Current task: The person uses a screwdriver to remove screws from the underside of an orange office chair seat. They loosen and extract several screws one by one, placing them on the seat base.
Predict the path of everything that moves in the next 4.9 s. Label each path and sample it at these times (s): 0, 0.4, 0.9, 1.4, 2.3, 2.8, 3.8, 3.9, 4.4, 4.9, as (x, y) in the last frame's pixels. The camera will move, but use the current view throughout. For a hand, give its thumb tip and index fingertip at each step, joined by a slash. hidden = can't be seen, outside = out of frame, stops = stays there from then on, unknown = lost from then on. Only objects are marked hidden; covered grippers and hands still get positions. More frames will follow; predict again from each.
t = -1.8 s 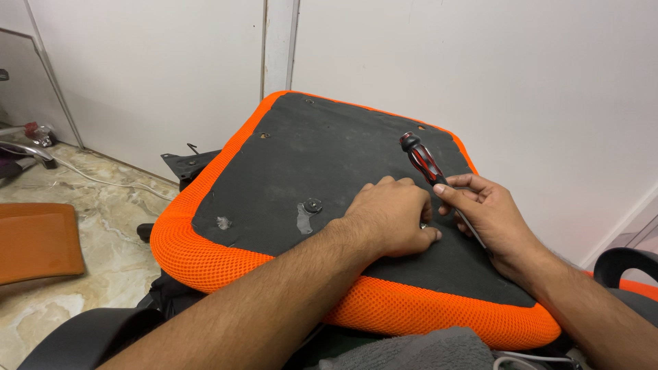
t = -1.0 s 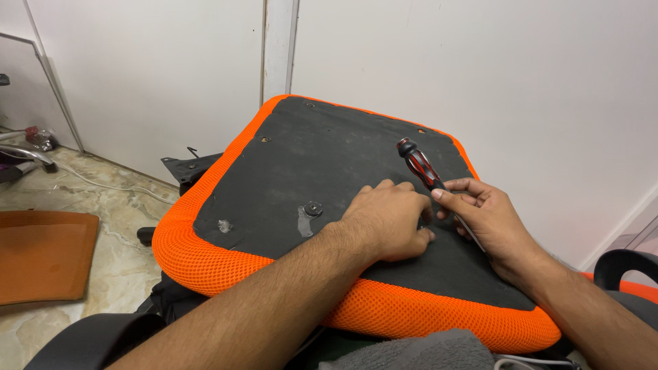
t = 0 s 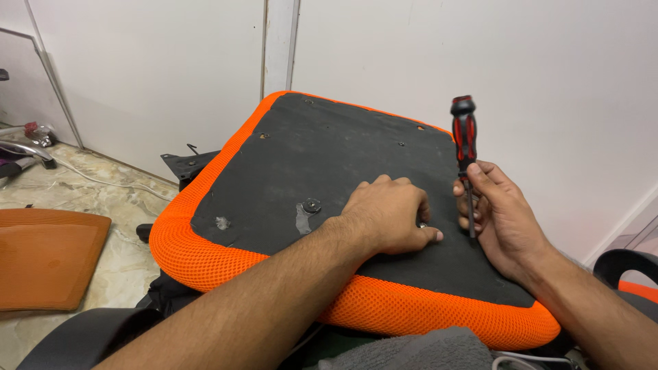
red and black screwdriver: (467, 159) (490, 151) (491, 150) (491, 150) (486, 141) (488, 143) (488, 140) (485, 139) (492, 141) (481, 138)
left hand: (430, 240)/(415, 230) (430, 238)/(419, 227) (433, 237)/(417, 230) (433, 236)/(419, 228) (437, 232)/(421, 223) (437, 231)/(420, 230) (438, 228)/(423, 224) (435, 228)/(420, 227) stops
right hand: (475, 164)/(463, 171) (492, 162)/(476, 163) (495, 160)/(473, 160) (495, 160)/(472, 159) (486, 153)/(473, 163) (483, 160)/(464, 161) (477, 162)/(461, 164) (475, 163)/(457, 161) (485, 162)/(465, 159) (487, 162)/(474, 160)

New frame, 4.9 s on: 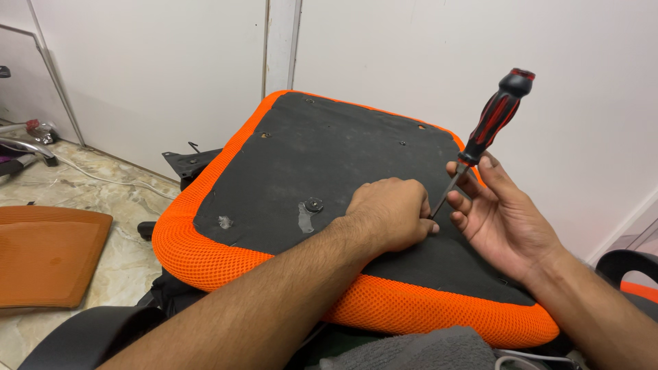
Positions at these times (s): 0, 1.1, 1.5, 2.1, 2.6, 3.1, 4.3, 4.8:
red and black screwdriver: (482, 138) (495, 157) (481, 166) (440, 192) (415, 185) (386, 188) (390, 189) (374, 182)
right hand: (487, 161)/(474, 160) (487, 162)/(472, 159) (477, 159)/(461, 167) (437, 193)/(452, 165) (438, 206)/(434, 185) (443, 207)/(437, 195) (450, 207)/(456, 204) (436, 213)/(438, 208)

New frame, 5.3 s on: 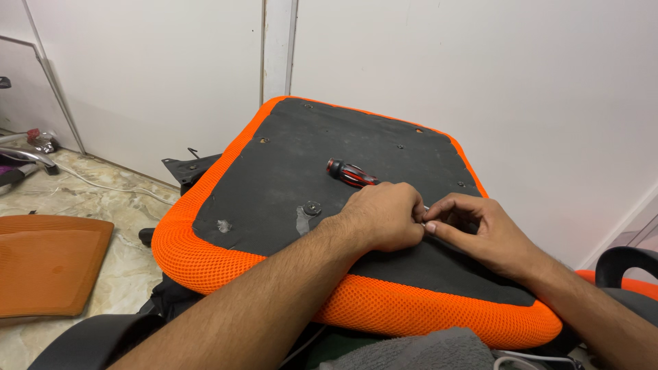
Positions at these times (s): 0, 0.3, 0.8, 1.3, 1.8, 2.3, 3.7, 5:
right hand: (432, 230)/(426, 224) (433, 220)/(428, 213) (431, 220)/(427, 206) (435, 219)/(434, 206) (430, 219)/(427, 208) (436, 213)/(431, 206) (429, 216)/(426, 208) (429, 222)/(426, 209)

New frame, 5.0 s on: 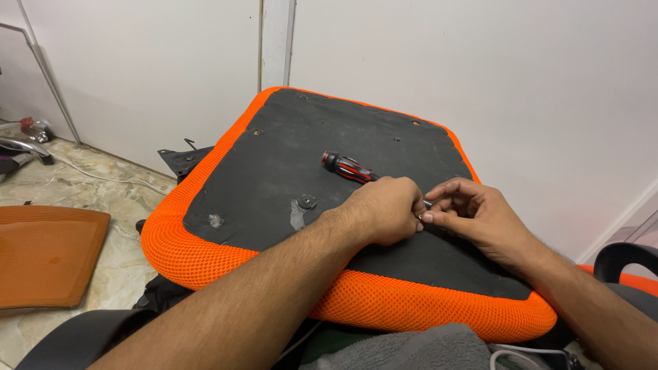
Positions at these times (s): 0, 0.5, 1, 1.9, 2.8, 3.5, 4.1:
right hand: (430, 216)/(427, 203) (432, 212)/(428, 201) (437, 205)/(433, 196) (432, 218)/(427, 206) stops

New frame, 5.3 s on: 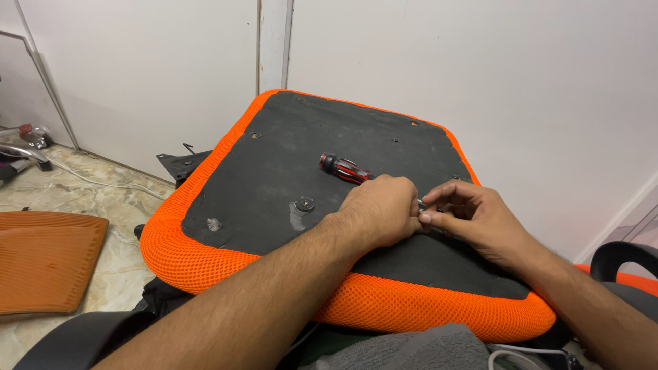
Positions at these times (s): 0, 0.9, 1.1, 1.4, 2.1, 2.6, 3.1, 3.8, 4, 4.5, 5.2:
red and black screwdriver: (367, 179) (367, 179) (367, 179) (367, 179) (372, 180) (421, 154) (504, 125) (490, 134) (510, 122) (495, 128) (487, 125)
left hand: (421, 231)/(408, 222) (422, 233)/(413, 220) (422, 235)/(406, 223) (424, 233)/(404, 225) (419, 237)/(411, 225) (425, 236)/(409, 226) (427, 237)/(408, 226) (429, 227)/(415, 216) (429, 227)/(419, 219) (433, 229)/(417, 216) (436, 216)/(425, 210)
right hand: (428, 216)/(424, 207) (430, 214)/(425, 206) (430, 212)/(424, 205) (437, 199)/(434, 191) (409, 201)/(392, 166) (420, 177)/(423, 144) (479, 114)/(453, 135) (470, 122)/(437, 143) (492, 106)/(454, 126) (477, 113)/(442, 138) (465, 120)/(437, 128)

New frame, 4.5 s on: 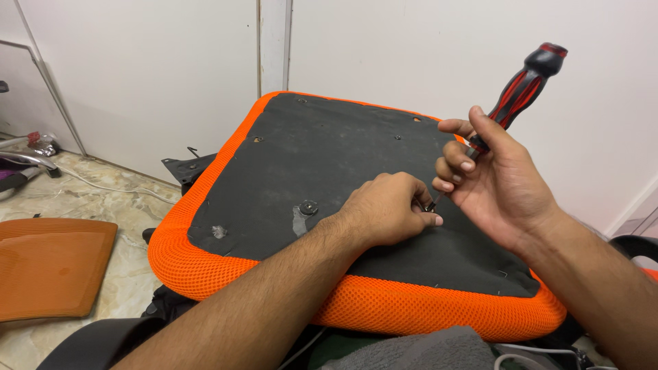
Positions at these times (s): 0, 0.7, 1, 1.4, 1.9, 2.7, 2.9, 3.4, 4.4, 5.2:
red and black screwdriver: (498, 121) (489, 118) (486, 121) (459, 116) (464, 118) (471, 113) (489, 109) (435, 184) (409, 178) (409, 178)
left hand: (437, 226)/(421, 213) (441, 212)/(429, 206) (442, 214)/(426, 208) (442, 217)/(426, 217) (442, 219)/(417, 215) (438, 223)/(423, 215) (431, 225)/(418, 219) (429, 233)/(411, 225) stops
right hand: (479, 107)/(443, 134) (466, 115)/(438, 124) (445, 125)/(439, 114) (449, 133)/(455, 100) (453, 129)/(457, 111) (470, 118)/(481, 92) (483, 108)/(502, 83) (432, 193)/(439, 154) (428, 196)/(432, 186) (430, 203)/(431, 193)

